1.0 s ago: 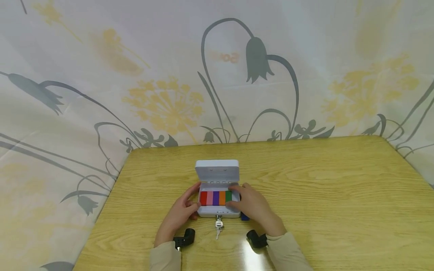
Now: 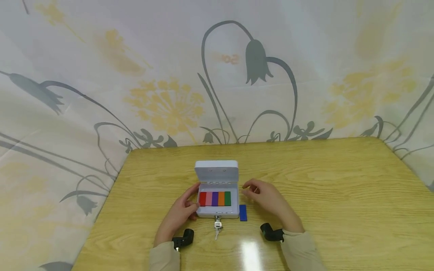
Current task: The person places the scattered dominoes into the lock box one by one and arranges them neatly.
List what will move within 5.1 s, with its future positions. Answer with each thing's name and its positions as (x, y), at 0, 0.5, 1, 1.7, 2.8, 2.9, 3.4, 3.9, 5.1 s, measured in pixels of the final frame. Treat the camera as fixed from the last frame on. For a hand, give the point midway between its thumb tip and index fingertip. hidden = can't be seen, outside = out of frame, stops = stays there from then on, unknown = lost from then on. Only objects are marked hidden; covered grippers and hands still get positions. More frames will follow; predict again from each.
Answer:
blue domino: (243, 213) (243, 213) (243, 213) (243, 211) (243, 193) (244, 191) (234, 194) stops
right hand: (244, 190) (245, 197) (243, 209) (243, 211) (243, 194) (243, 192) (233, 194) stops

